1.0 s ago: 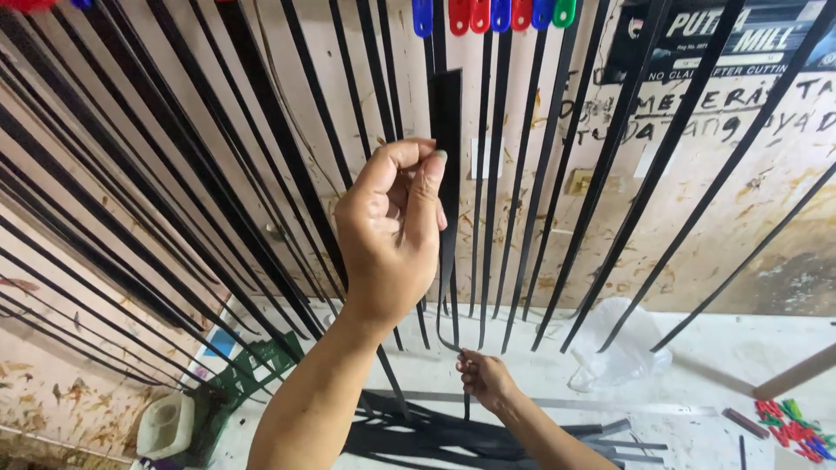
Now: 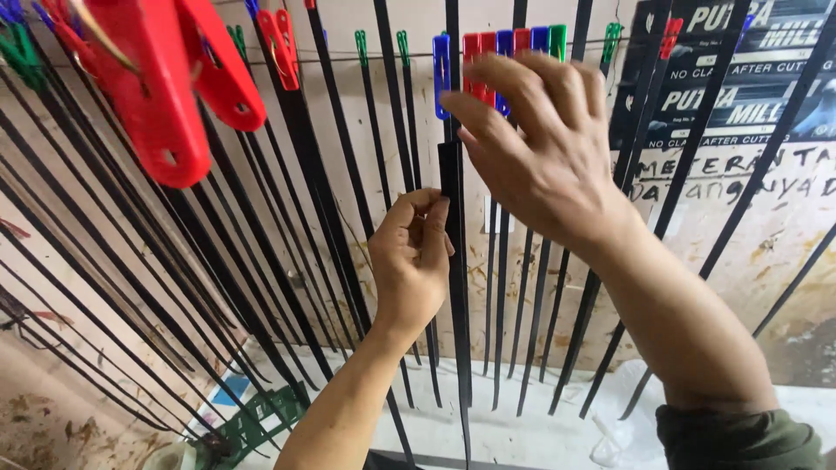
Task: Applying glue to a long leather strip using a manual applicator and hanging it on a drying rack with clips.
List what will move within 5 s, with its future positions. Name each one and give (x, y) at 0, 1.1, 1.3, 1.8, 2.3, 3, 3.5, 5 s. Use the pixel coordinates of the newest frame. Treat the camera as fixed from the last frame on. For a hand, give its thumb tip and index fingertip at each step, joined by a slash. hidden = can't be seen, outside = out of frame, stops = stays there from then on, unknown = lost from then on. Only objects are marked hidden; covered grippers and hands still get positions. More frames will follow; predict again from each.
long black leather strip: (460, 300) (445, 288) (447, 285) (460, 281) (455, 269) (447, 271) (439, 275) (423, 287)
blue plastic clip: (441, 76) (486, 29) (533, 2) (449, 34) (429, 41) (423, 48) (410, 49) (385, 49)
bunch of red, blue and green clips: (515, 55) (573, 93) (613, 78) (648, 54) (648, 54) (648, 54) (648, 54) (746, 65)
left hand: (444, 210)/(449, 204) (428, 185)/(436, 181) (431, 183)/(440, 178) (440, 170)/(448, 166) (437, 157)/(445, 150) (429, 150)/(437, 143) (414, 160)/(411, 134) (424, 208)/(389, 159)
right hand: (473, 108)/(453, 95) (473, 47)/(489, 30) (518, 33)/outside (421, 14)/(438, 2) (403, 11)/(420, 8) (399, 24)/(416, 12) (385, 29)/(395, 20) (539, 38)/(561, 3)

